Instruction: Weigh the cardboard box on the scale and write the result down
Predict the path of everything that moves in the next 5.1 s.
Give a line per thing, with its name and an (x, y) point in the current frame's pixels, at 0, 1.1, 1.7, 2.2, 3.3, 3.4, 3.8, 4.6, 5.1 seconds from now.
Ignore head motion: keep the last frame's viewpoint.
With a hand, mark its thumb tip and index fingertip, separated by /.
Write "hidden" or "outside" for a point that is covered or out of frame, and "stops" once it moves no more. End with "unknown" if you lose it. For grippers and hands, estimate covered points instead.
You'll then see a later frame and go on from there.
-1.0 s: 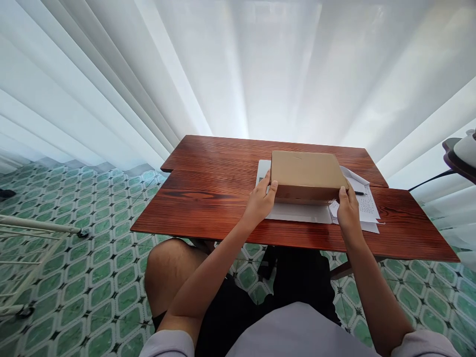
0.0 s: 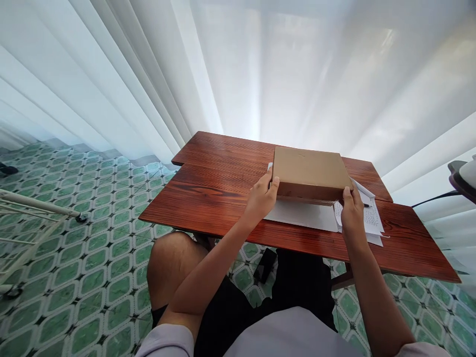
brown cardboard box: (310, 174) (244, 157) (233, 164) (229, 169) (225, 172) (225, 173) (224, 173) (218, 171) (218, 171)
left hand: (277, 177)/(275, 164) (198, 159)/(207, 147) (188, 159)/(194, 150) (193, 158)/(193, 154) (187, 170)/(189, 174) (186, 170)/(189, 174) (185, 169)/(187, 168) (272, 197)/(275, 198) (308, 243)/(303, 249)
right hand: (348, 186)/(347, 175) (283, 168)/(280, 161) (263, 173)/(264, 172) (258, 176)/(262, 176) (245, 183)/(253, 177) (246, 183)/(252, 177) (248, 185)/(252, 174) (318, 225)/(309, 218) (341, 235)/(332, 230)

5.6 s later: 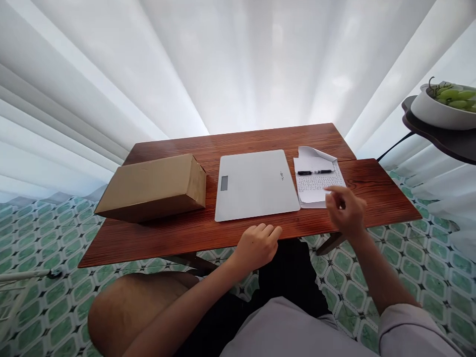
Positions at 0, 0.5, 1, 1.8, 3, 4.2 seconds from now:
black pen: (315, 173) (315, 173) (314, 173) (339, 159) (341, 183) (329, 185)
left hand: (272, 237)/(274, 239) (318, 229)/(326, 218) (327, 224)/(333, 208) (327, 227)/(330, 214) stops
right hand: (326, 195)/(323, 190) (328, 171)/(326, 164) (324, 174)/(324, 170) (336, 167)/(338, 165) (319, 170)/(322, 177) (306, 182)/(313, 191)

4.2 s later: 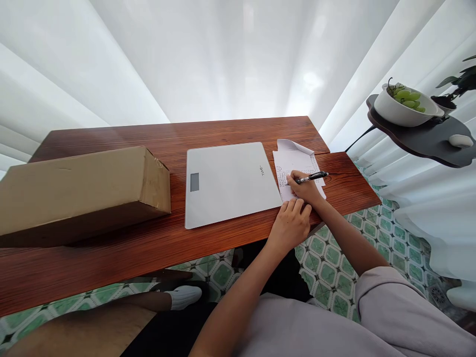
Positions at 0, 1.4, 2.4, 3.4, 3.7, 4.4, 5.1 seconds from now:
black pen: (309, 178) (309, 176) (309, 177) (311, 176) (310, 177) (343, 179) (303, 170)
right hand: (286, 177)/(294, 185) (288, 177)/(294, 185) (288, 176)/(294, 184) (289, 175)/(294, 184) (288, 175)/(294, 184) (330, 157)/(326, 167) (308, 169)/(307, 161)

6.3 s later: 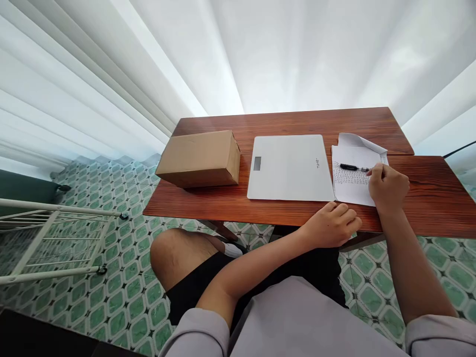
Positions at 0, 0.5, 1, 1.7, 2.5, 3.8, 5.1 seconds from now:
brown cardboard box: (199, 159) (199, 159) (199, 159) (199, 159) (203, 160) (202, 162) (230, 144)
left hand: (350, 227)/(350, 222) (281, 200)/(280, 202) (257, 184)/(262, 188) (198, 170)/(209, 167) (165, 161)/(159, 155) (163, 163)/(166, 163) (185, 153)/(184, 143)
right hand: (379, 167)/(369, 174) (376, 173)/(366, 178) (372, 173)/(368, 185) (312, 148)/(302, 165) (210, 171)/(235, 141) (212, 171)/(231, 143) (249, 160)/(273, 125)

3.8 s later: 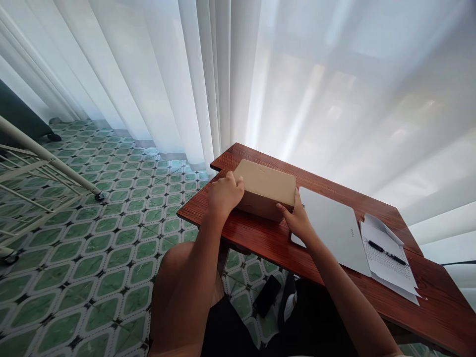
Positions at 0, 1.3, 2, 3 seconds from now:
brown cardboard box: (264, 189) (303, 188) (343, 201) (351, 217)
left hand: (240, 178)/(232, 177) (277, 182)/(268, 172) (312, 193)/(313, 184) (326, 205)/(322, 200)
right hand: (277, 203)/(292, 186) (323, 209)/(339, 189) (365, 224)/(377, 205) (374, 236)/(383, 220)

